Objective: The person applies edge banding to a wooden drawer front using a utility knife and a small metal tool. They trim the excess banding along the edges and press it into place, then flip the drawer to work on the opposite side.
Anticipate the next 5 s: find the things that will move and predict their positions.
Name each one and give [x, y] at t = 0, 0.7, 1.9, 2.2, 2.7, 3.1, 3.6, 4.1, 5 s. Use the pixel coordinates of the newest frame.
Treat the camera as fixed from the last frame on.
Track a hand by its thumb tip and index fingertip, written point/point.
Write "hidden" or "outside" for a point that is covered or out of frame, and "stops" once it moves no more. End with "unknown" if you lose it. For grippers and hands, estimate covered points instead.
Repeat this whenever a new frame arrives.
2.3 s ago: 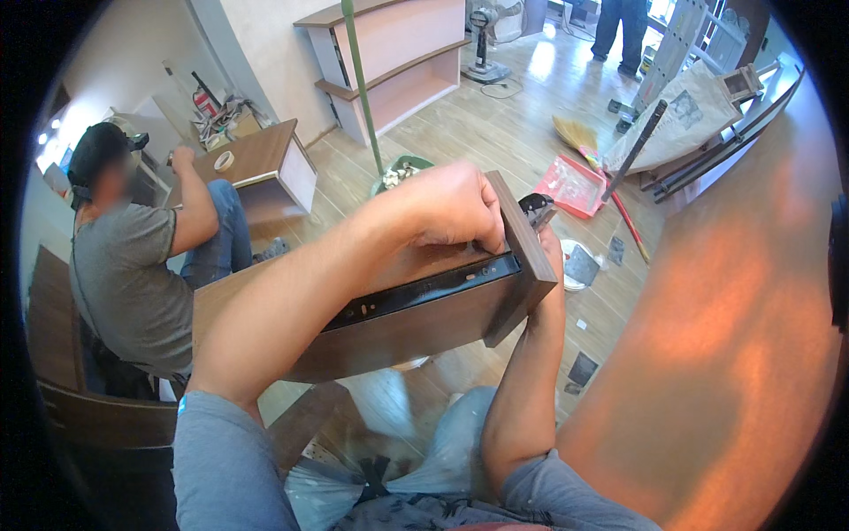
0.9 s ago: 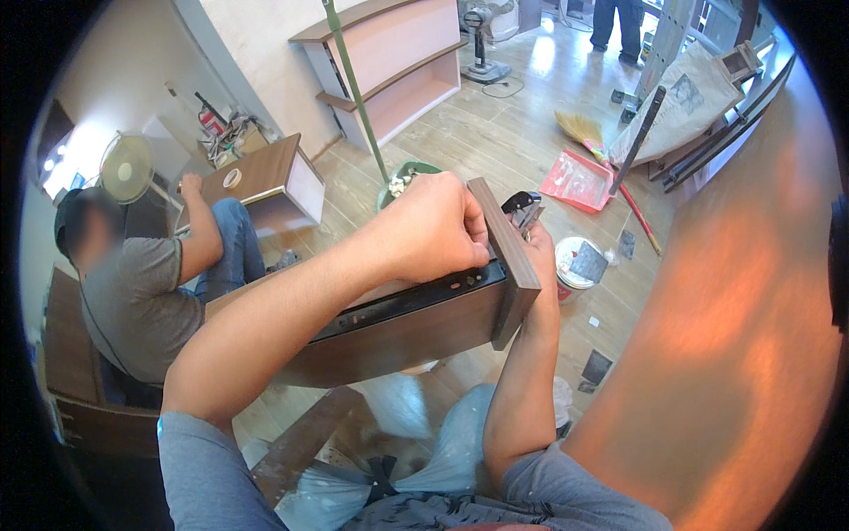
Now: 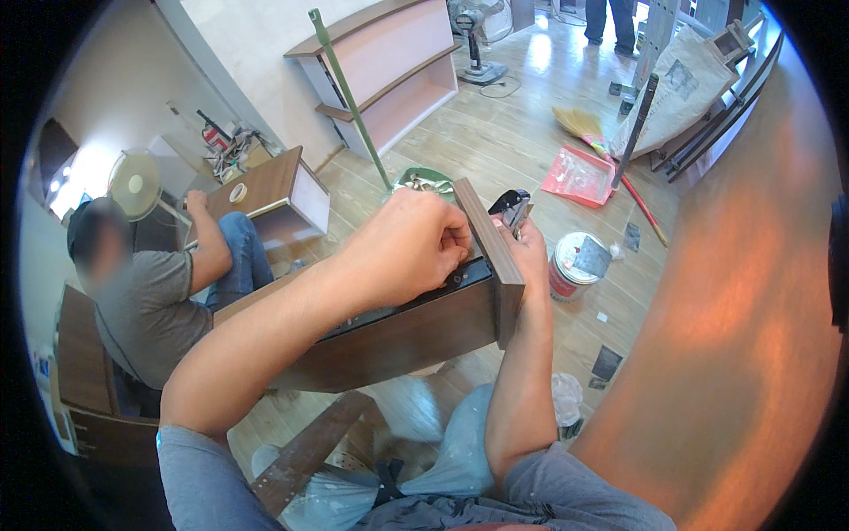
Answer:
black and chrome hole punch: [512, 210] [513, 209] [516, 213] [533, 210] [327, 448] [282, 494] [271, 499] [271, 497] [352, 503]
left hand: [458, 250]/[460, 247] [470, 302]/[468, 259] [467, 305]/[469, 265] [444, 311]/[426, 267] [312, 496]/[273, 422] [316, 507]/[316, 495] [293, 519]/[297, 511] [291, 518]/[300, 509] [310, 518]/[314, 520]
right hand: [497, 218]/[493, 223] [496, 220]/[495, 224] [498, 226]/[496, 231] [522, 217]/[518, 222] [337, 477]/[328, 435] [278, 510]/[289, 484] [355, 277]/[334, 257] [287, 492]/[292, 470] [351, 515]/[337, 499]

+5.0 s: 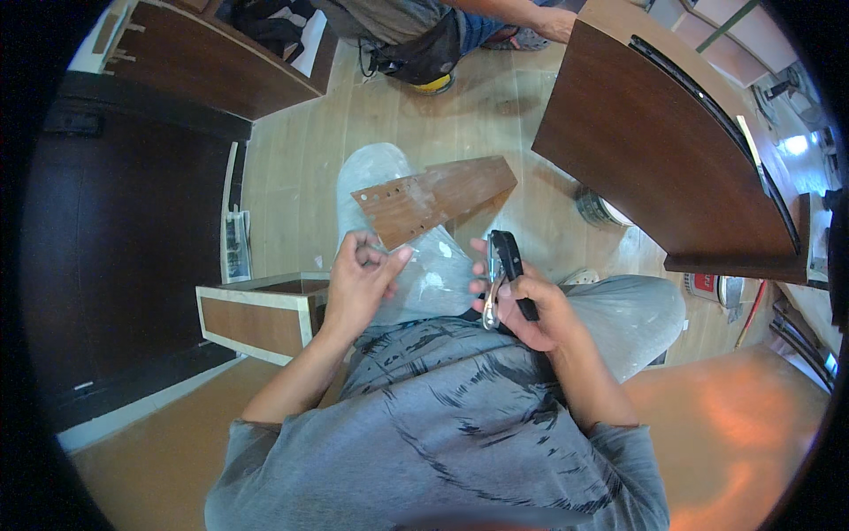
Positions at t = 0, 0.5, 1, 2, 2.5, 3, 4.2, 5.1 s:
black and chrome hole punch: [503, 272] [420, 267] [392, 266] [389, 262] [389, 263] [402, 290] [587, 317] [525, 275]
wood-grain laminate strip with punched holes: [435, 199] [377, 196] [372, 212] [382, 220] [394, 214] [388, 218] [291, 137] [260, 281]
left hand: [415, 249]/[403, 252] [341, 215]/[349, 217] [347, 244]/[341, 234] [348, 263]/[346, 255] [349, 266]/[353, 258] [335, 255]/[340, 248] [177, 199]/[188, 193] [177, 295]/[168, 297]
right hand: [501, 287]/[472, 251] [417, 298]/[394, 264] [374, 282]/[360, 271] [363, 302]/[378, 298] [366, 302]/[376, 298] [397, 322]/[379, 290] [620, 319]/[575, 330] [545, 292]/[487, 295]

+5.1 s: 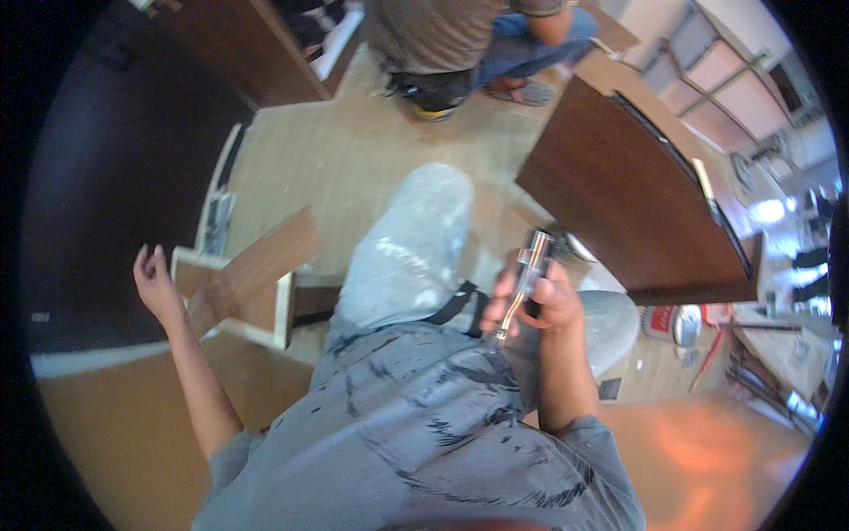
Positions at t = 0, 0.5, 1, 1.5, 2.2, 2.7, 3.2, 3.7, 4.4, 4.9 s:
black and chrome hole punch: [529, 275] [507, 294] [547, 237] [521, 242] [530, 269] [530, 267] [533, 273] [510, 244] [486, 260] [488, 261]
small scraper with pale wooden handle: [707, 189] [707, 189] [704, 177] [724, 205] [637, 241] [629, 252] [643, 253] [596, 248] [611, 256] [601, 263]
left hand: [163, 258]/[152, 258] [557, 284]/[594, 271] [589, 196]/[599, 202] [562, 188]/[571, 206] [581, 219]/[589, 242] [581, 225]/[589, 243] [581, 227]/[586, 243] [562, 254]/[549, 243] [551, 270]/[567, 259] [550, 268]/[561, 256]
right hand: [545, 287]/[495, 290] [580, 282]/[515, 297] [689, 211]/[706, 194] [723, 233]/[729, 215] [607, 245]/[616, 236] [603, 250]/[614, 239] [608, 261]/[624, 245] [583, 253]/[559, 234] [598, 260]/[557, 223] [594, 264]/[556, 227]

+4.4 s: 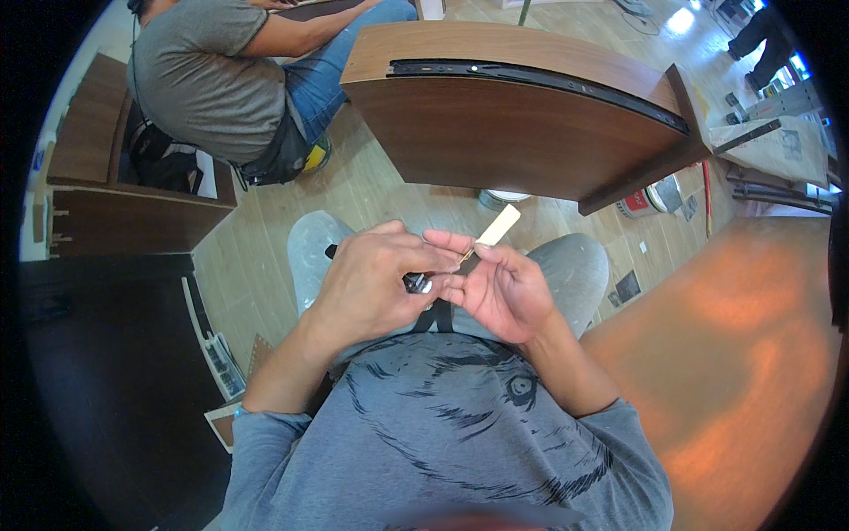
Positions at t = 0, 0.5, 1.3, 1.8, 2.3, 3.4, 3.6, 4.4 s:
black and chrome hole punch: [414, 281] [417, 280] [382, 280] [387, 264] [637, 263] hidden hidden hidden
small scraper with pale wooden handle: [491, 234] [492, 245] [641, 172] [475, 292] [678, 292] hidden hidden hidden
left hand: [440, 286]/[450, 265] [444, 279]/[446, 264] [413, 252]/[407, 256] [414, 228]/[407, 224] [349, 205]/[347, 202] [505, 211]/[504, 198] [550, 198]/[554, 181] [511, 54]/[522, 32]
right hand: [483, 244]/[424, 235] [486, 246]/[431, 234] [593, 193]/[559, 149] [439, 315]/[440, 316] [649, 283]/[637, 292] [649, 247]/[655, 241] [566, 215]/[583, 180] [680, 64]/[682, 70]

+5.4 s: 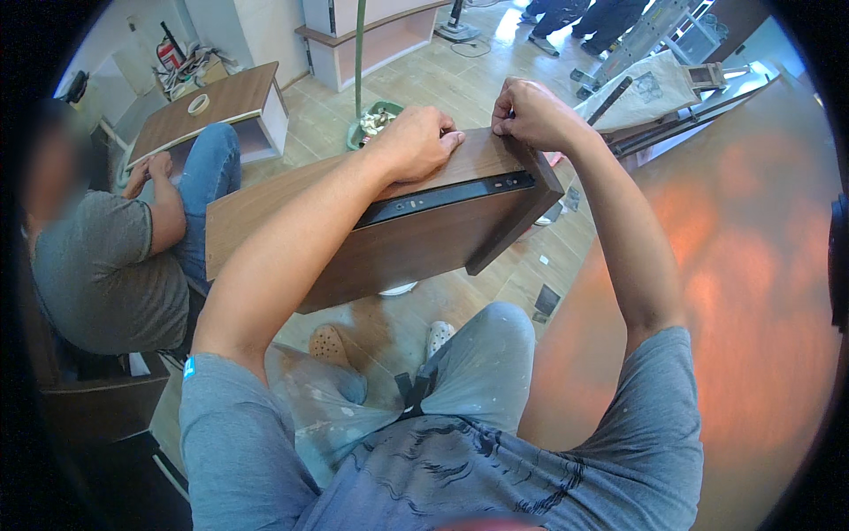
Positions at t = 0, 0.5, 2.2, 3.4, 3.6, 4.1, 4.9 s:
left hand: [464, 137]/[450, 138] [467, 166]/[457, 160] [490, 190]/[501, 187] [493, 186]/[495, 177] [499, 180]/[492, 175] [495, 181]/[487, 171] [493, 184]/[491, 179]
right hand: [504, 130]/[505, 127] [538, 140]/[528, 140] [536, 163]/[496, 165] [531, 164]/[494, 164] [532, 160]/[495, 161] [536, 158]/[494, 162] [531, 154]/[496, 169]

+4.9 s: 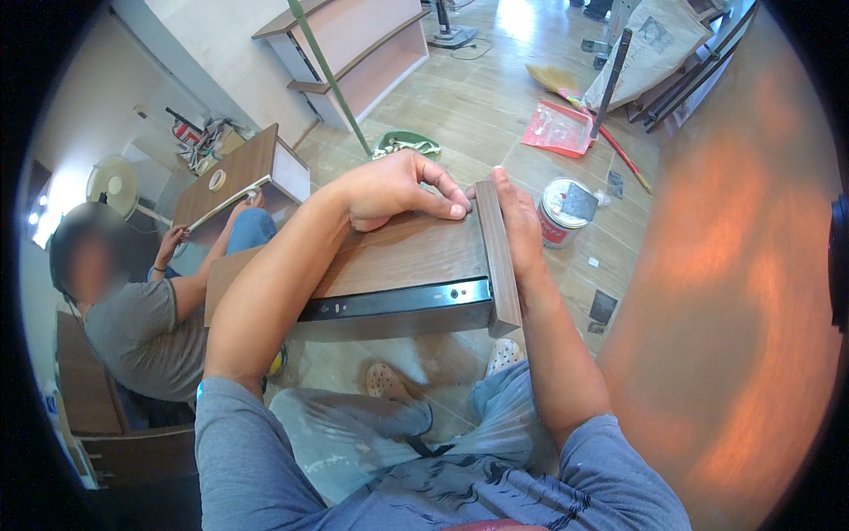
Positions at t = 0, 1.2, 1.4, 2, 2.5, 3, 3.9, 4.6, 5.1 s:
left hand: [460, 218]/[460, 210] [467, 213]/[460, 190] [467, 212]/[461, 191] [463, 211]/[458, 190] [460, 216]/[457, 207] stops

